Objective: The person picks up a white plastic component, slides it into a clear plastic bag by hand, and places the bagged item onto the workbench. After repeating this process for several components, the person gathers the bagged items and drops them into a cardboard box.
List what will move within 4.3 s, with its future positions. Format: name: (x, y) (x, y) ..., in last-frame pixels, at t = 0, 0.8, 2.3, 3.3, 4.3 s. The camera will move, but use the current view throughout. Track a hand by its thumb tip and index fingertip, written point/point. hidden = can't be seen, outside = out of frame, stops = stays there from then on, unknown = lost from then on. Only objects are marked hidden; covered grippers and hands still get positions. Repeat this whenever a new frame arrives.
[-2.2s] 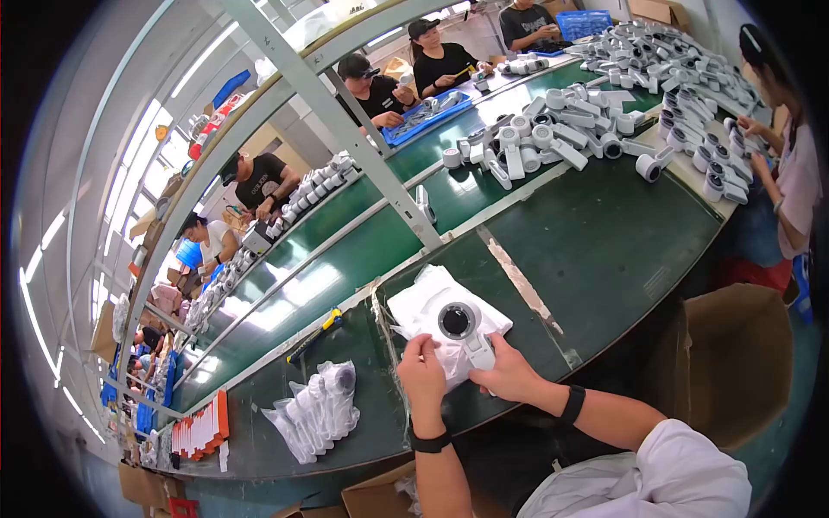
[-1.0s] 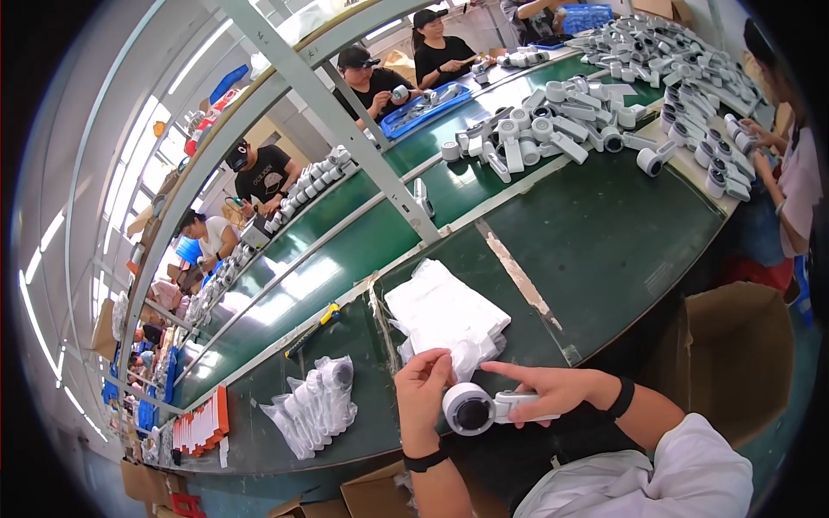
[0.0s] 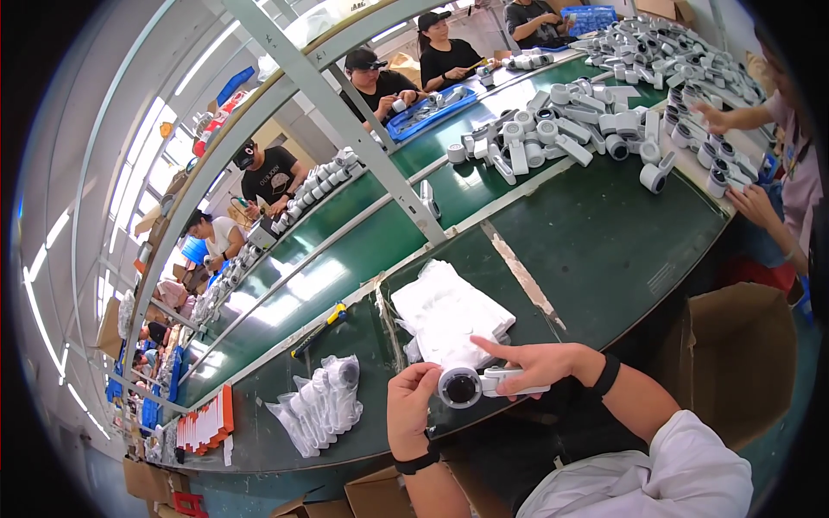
white plastic handheld fan component: (481, 386) (487, 340) (274, 453) (284, 430) hidden
clear plastic bag: (456, 360) (485, 341) (272, 446) (283, 426) hidden
left hand: (434, 370)/(438, 366) (512, 399)/(512, 393) (296, 471)/(286, 471) (322, 420)/(303, 425) (320, 420)/(303, 427)
right hand: (500, 392)/(479, 337) (497, 362)/(507, 317) (508, 403)/(505, 392) stops

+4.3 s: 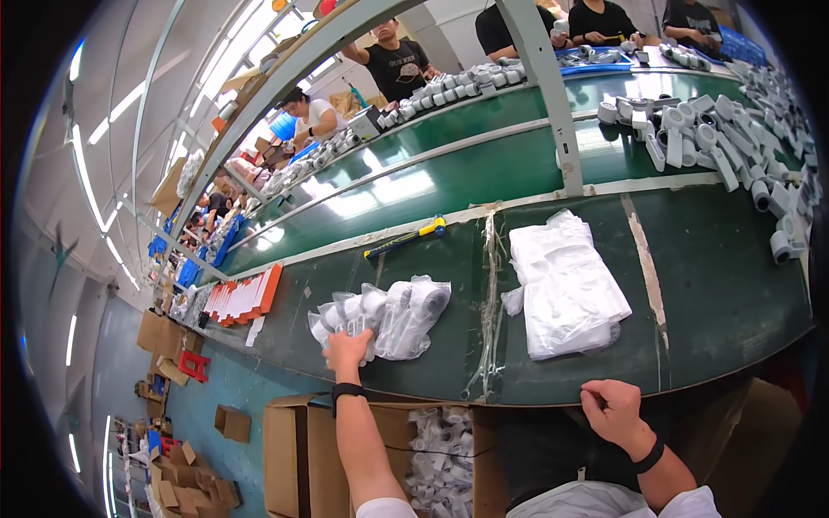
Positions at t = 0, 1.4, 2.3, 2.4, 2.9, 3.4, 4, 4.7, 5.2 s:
bunch of bagged white components: (347, 322) (390, 486) outside outside (425, 511) hidden hidden hidden hidden
white plastic handheld fan component: (786, 246) (786, 246) (786, 246) (786, 246) (786, 246) (786, 246) (786, 246) (766, 245) (690, 338)
clear plastic bag: hidden hidden hidden hidden hidden hidden hidden (571, 328) (569, 311)
left hand: (369, 333)/(346, 334) (410, 490)/(399, 501) outside outside (433, 515)/(431, 517) (374, 448)/(372, 444) (468, 356)/(470, 349) (551, 347)/(549, 334) (562, 324)/(557, 319)
right hand: (586, 392)/(587, 388) (572, 388)/(572, 381) (466, 422)/(464, 379) (470, 425)/(469, 378) (457, 432)/(462, 381) (443, 419)/(447, 402) (750, 280)/(762, 263) (770, 259)/(774, 249) (665, 373)/(675, 342)

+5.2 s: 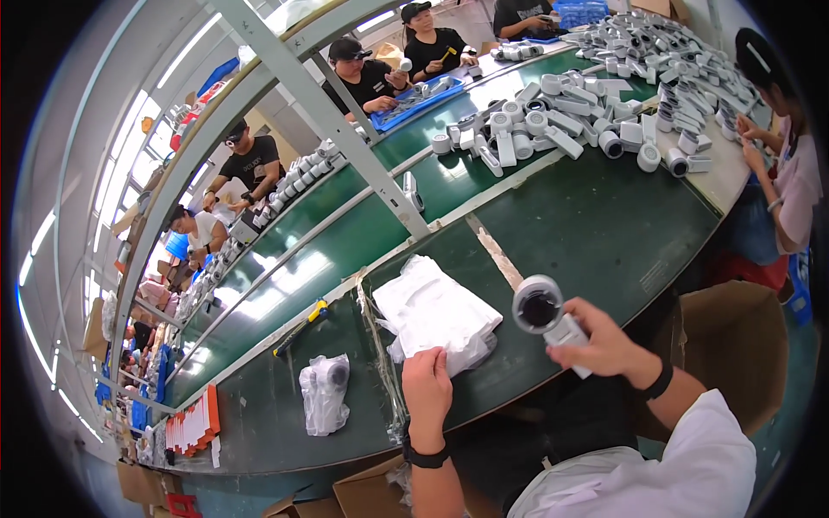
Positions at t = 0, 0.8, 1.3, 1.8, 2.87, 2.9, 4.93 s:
white plastic handheld fan component: (549, 319) (484, 304) (499, 358) (470, 365) (465, 345) (465, 342) (348, 386)
clear plastic bag: (447, 339) (440, 341) (445, 343) (446, 342) (451, 340) (451, 338) (357, 383)
left hand: (445, 353)/(440, 350) (426, 344)/(428, 341) (439, 344)/(437, 341) (431, 346)/(433, 342) (459, 357)/(457, 353) (459, 357)/(457, 353) (368, 402)/(367, 397)
right hand: (553, 354)/(552, 323) (477, 339)/(490, 314) (505, 377)/(504, 347) (485, 374)/(467, 327) (470, 360)/(472, 329) (469, 359)/(473, 328) (518, 336)/(528, 284)

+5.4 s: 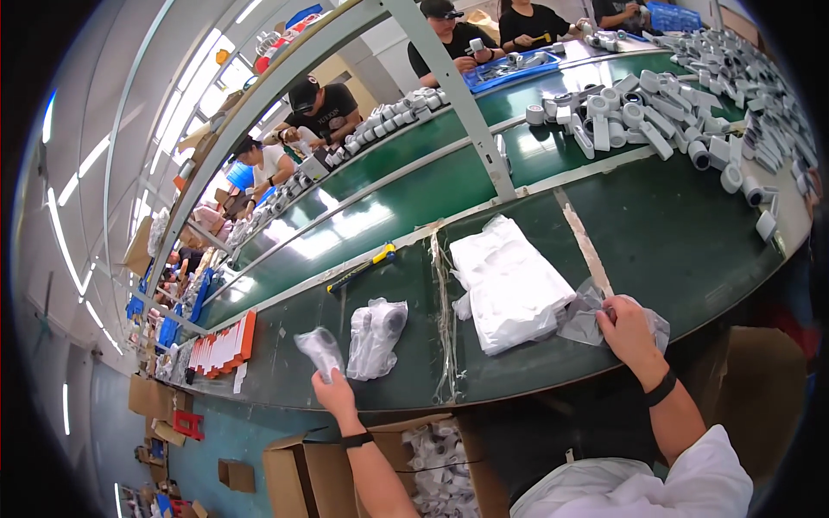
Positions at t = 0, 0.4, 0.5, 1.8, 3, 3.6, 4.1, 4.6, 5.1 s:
white plastic handheld fan component: (323, 356) (339, 347) stops
clear plastic bag: (321, 354) (338, 346) stops
clear plastic bag: (609, 320) (575, 325) (565, 335) (494, 373) (507, 390) (511, 361) (531, 351) (536, 291) (540, 336)
white plastic handheld fan component: (767, 221) (767, 221) (767, 221) (767, 221) (761, 230) (651, 334) (573, 376) (562, 351) (551, 338)
left hand: (329, 370)/(318, 372) (372, 360)/(356, 352) (434, 364)/(416, 345) (520, 395)/(509, 387) (456, 381)/(457, 373) (486, 346)/(479, 339) (529, 355)/(525, 342) (538, 356)/(540, 346) (576, 386)/(582, 369)
right hand: (598, 315)/(605, 303) (583, 312)/(581, 317) (570, 319)/(569, 324) (515, 379)/(532, 379) (769, 219)/(766, 208) (662, 360)/(656, 330) (592, 390)/(572, 339) (579, 365)/(573, 333) (569, 352)/(565, 317)

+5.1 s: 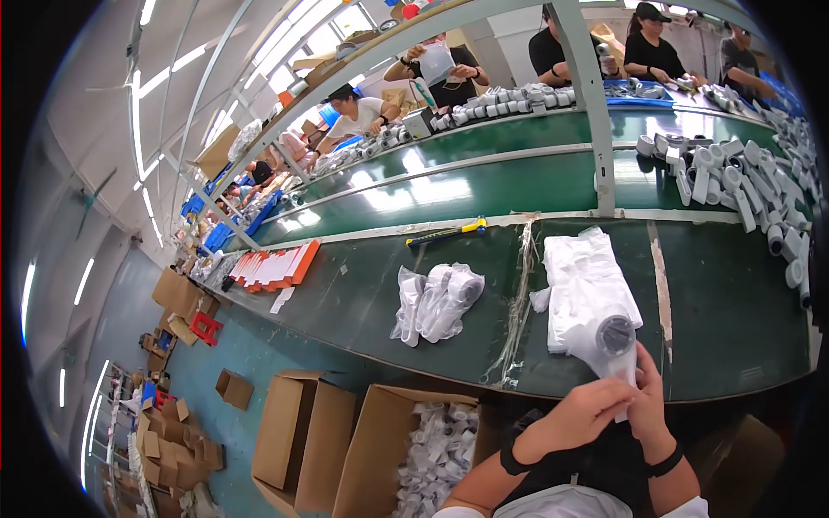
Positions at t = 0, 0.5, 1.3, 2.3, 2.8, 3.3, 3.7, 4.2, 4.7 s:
clear plastic bag: (605, 350) (605, 352) (592, 347) (574, 340) (542, 336) (352, 323) (388, 301) stops
white plastic handheld fan component: (618, 354) (615, 343) (606, 342) (583, 339) (535, 329) (352, 322) (388, 301) stops
left hand: (621, 406)/(633, 391) (607, 406)/(608, 378) (574, 379)/(574, 357) (548, 380)/(571, 366) (532, 369)/(535, 345) (381, 347)/(359, 336) (390, 323)/(377, 316) (420, 336)/(414, 328) (511, 352)/(508, 345)
right hand: (622, 374)/(628, 342) (613, 364)/(612, 347) (599, 367)/(610, 345) (587, 364)/(587, 344) (588, 380)/(591, 371) (601, 386)/(601, 381) (604, 384)/(604, 380) (599, 389)/(599, 380) (789, 300)/(796, 291)

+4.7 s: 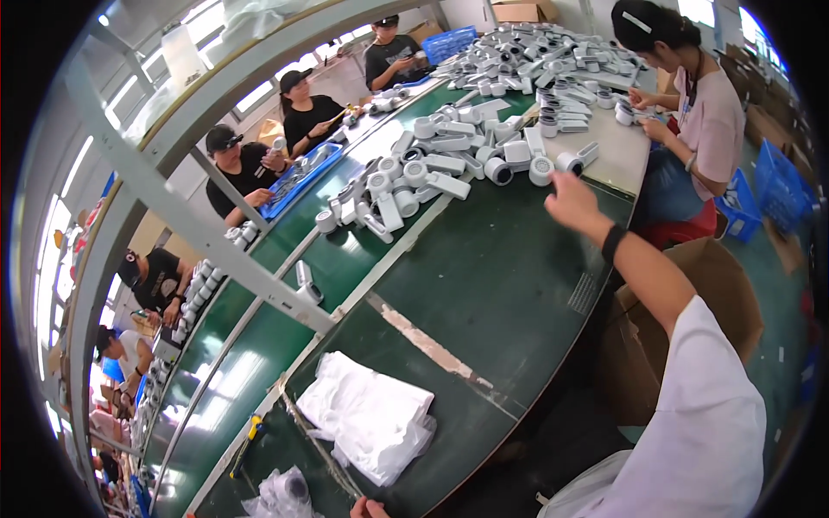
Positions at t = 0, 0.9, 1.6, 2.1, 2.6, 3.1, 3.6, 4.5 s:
white plastic handheld fan component: (576, 161) (541, 209) (431, 420) (418, 421) (427, 414) (471, 486) (436, 461) (420, 438)
clear plastic bag: hidden (391, 448) (384, 441) (391, 446) (403, 451) (421, 443) (413, 444) (428, 427)
left hand: (370, 502)/(364, 498) (396, 475)/(380, 467) (381, 444)/(377, 442) (397, 452)/(402, 446) (381, 463)/(380, 454) (399, 450)/(405, 442) (409, 463)/(407, 454) (432, 472)/(408, 455)
right hand: (554, 194)/(553, 180) (568, 221)/(567, 205) (449, 448)/(446, 426) (418, 456)/(423, 432) (430, 442)/(434, 421) (506, 477)/(461, 433) (465, 460)/(437, 422) (440, 427)/(425, 395)

